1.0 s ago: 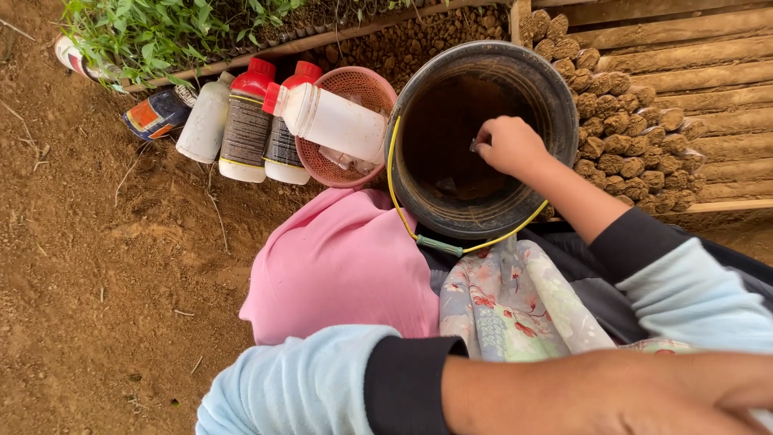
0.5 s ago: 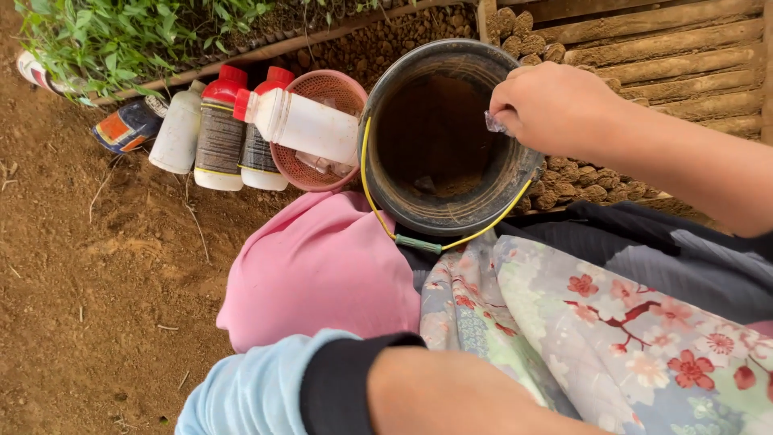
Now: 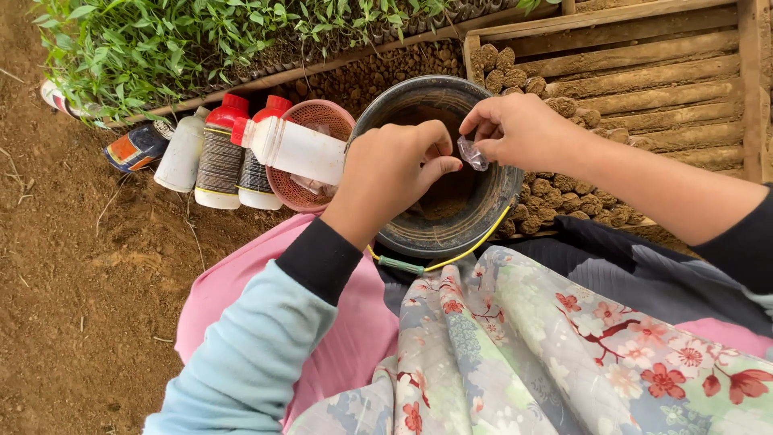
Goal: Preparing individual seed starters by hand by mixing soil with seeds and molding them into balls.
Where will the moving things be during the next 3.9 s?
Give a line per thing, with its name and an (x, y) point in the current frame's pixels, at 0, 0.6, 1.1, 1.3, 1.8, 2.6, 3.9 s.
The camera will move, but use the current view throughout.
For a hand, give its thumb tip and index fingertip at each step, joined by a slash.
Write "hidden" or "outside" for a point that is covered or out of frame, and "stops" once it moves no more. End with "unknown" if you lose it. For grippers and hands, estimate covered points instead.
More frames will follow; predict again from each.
small clear plastic seedling bag: (472, 153) (442, 155) (431, 169) (433, 170) (438, 160) (429, 153) (416, 156)
left hand: (452, 167)/(437, 155) (422, 161)/(423, 132) (428, 157)/(421, 130) (433, 159)/(424, 134) (432, 168)/(422, 145) (420, 149)/(418, 143) (404, 159)/(418, 144)
right hand: (485, 148)/(470, 133) (462, 148)/(450, 135) (442, 163)/(443, 160) (447, 164)/(446, 162) (449, 151)/(450, 151) (436, 153)/(438, 133) (456, 211)/(458, 206)

